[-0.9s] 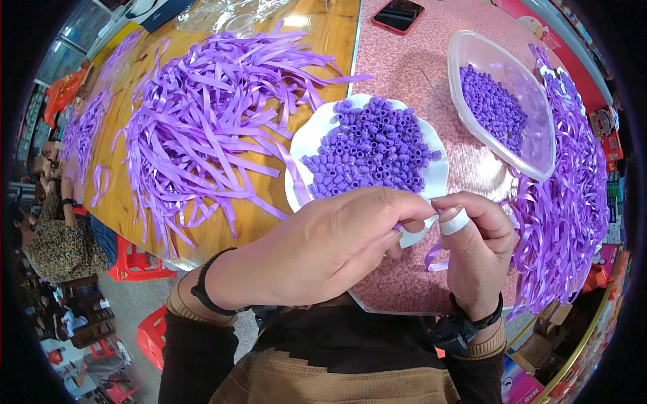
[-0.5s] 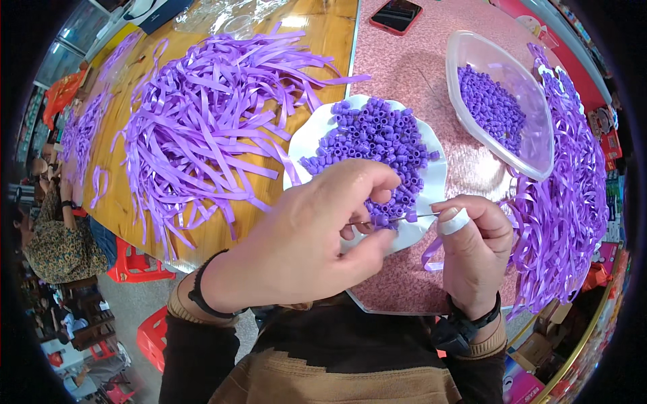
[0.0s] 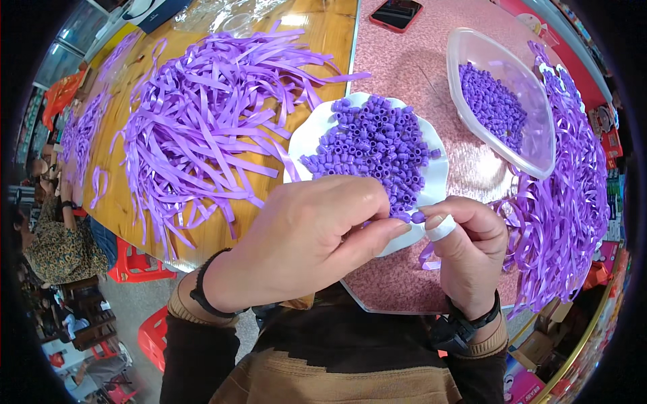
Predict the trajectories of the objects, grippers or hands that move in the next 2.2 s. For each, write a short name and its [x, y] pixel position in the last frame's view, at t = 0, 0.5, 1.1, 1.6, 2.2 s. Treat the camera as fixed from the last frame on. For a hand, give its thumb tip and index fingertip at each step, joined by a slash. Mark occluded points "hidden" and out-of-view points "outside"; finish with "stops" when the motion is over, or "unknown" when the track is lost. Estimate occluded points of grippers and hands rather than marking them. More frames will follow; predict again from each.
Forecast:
purple ribbon: [428, 257] [429, 260] [416, 266] [399, 282] [415, 249]
thin metal needle: [410, 217] [415, 215] [408, 231] [376, 283] [252, 238]
purple bead: [418, 217] [422, 215] [442, 241] [403, 280] hidden
purple bead: [402, 217] [408, 214] [430, 237] [389, 279] hidden
left hand: [380, 229]/[380, 215] [381, 227]/[383, 215] [381, 237]/[361, 237] [371, 294]/[328, 311] [230, 253]/[228, 249]
right hand: [433, 227]/[425, 211] [422, 232]/[425, 205] [404, 255]/[403, 223] [384, 297]/[380, 269] [541, 235]/[524, 227]

